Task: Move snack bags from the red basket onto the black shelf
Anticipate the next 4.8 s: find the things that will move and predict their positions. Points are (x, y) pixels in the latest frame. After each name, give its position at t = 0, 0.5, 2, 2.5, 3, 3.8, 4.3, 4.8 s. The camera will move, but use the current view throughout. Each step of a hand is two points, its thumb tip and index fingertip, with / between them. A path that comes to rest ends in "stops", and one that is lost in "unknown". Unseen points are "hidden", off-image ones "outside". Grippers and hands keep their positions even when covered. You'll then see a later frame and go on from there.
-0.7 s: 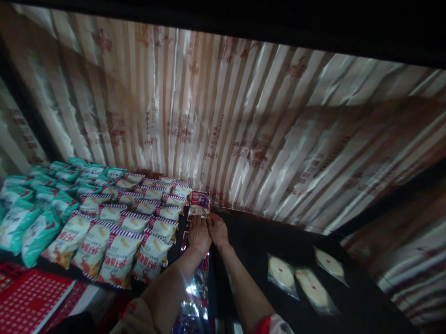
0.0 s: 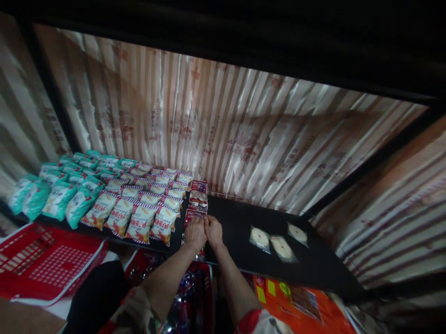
red and silver foil snack bag: hidden hidden hidden hidden (155, 281) (166, 271) (185, 262) (195, 255)
left hand: (203, 224)/(204, 223) (200, 244)/(201, 245) (151, 273)/(155, 274) unknown
right hand: (207, 217)/(203, 219) (205, 235)/(200, 236) (159, 265)/(158, 259) (157, 265)/(154, 267) (166, 266)/(164, 268) (174, 273)/(175, 280) (190, 274)/(192, 269) (203, 258)/(204, 259)

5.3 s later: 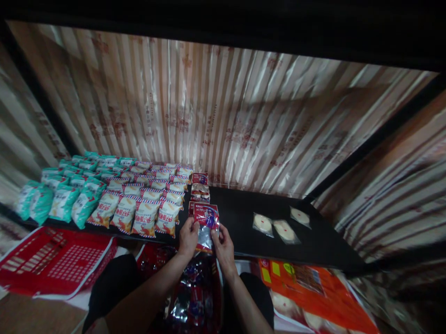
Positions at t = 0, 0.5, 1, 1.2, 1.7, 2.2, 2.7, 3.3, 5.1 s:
red and silver foil snack bag: (204, 225) (205, 209) (204, 192) (202, 185) (200, 184) (201, 184) (202, 184) (201, 183) (200, 179)
left hand: (197, 223)/(199, 223) (198, 205)/(195, 199) (199, 195)/(197, 189) (200, 191)/(198, 185) (200, 192)/(199, 190) stops
right hand: (214, 231)/(216, 224) (212, 210)/(216, 203) (210, 195)/(212, 189) (209, 191)/(211, 185) (208, 191)/(206, 189) (209, 190)/(206, 187) (208, 191)/(205, 189) (207, 192)/(206, 189) (197, 184)/(196, 182)

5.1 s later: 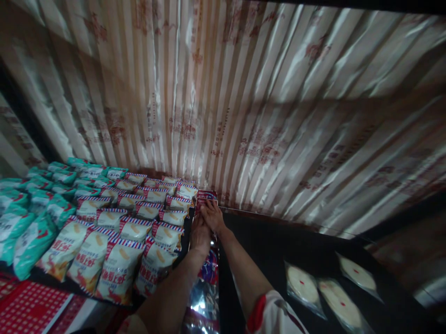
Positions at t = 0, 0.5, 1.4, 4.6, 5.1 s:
right hand: (201, 209)/(200, 205) (208, 213)/(204, 213) (213, 263)/(205, 266) outside outside

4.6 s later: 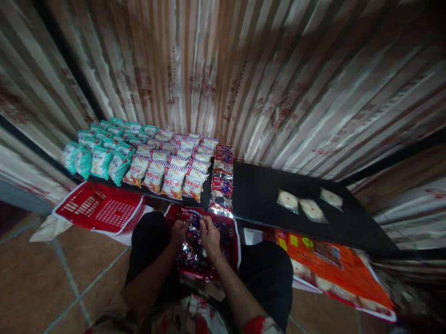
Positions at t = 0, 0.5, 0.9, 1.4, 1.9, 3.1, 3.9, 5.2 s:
red and silver foil snack bag: (194, 230) (202, 228) (213, 225) (223, 216) (227, 205) (226, 177) (223, 170) (226, 166)
left hand: (189, 222)/(185, 226) (198, 229)/(194, 230) (205, 226)/(202, 230) (213, 217)/(211, 222) (217, 207)/(216, 211) (222, 185)/(221, 180) (222, 180)/(219, 174) (229, 178)/(228, 171)
right hand: (203, 221)/(200, 222) (215, 224)/(212, 223) (227, 219)/(223, 219) (235, 217)/(232, 214) (237, 211)/(233, 210) (236, 180)/(233, 181) (233, 174)/(234, 172) (235, 175)/(233, 173)

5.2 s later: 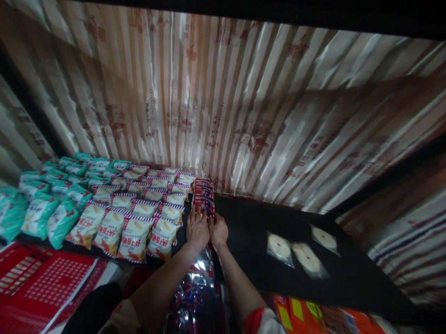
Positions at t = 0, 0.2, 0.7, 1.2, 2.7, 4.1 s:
left hand: (205, 223)/(205, 213) (205, 224)/(204, 214) (203, 225)/(203, 213) (202, 227)/(202, 214) (204, 227)/(203, 213) (174, 300)/(178, 298)
right hand: (213, 217)/(211, 213) (212, 217)/(211, 214) (205, 210)/(203, 206) (199, 208)/(197, 202) (206, 211)/(202, 206) (179, 297)/(171, 286)

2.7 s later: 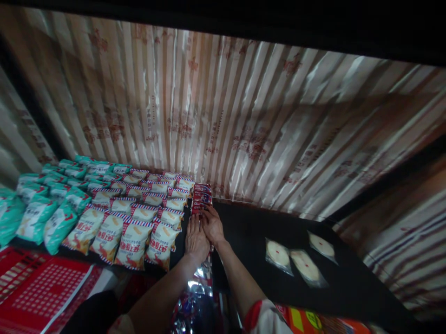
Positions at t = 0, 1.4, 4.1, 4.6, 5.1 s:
left hand: (203, 233)/(202, 219) (171, 309)/(176, 307) unknown
right hand: (205, 217)/(201, 212) (177, 306)/(169, 294) outside outside/(165, 331) outside/(164, 324)

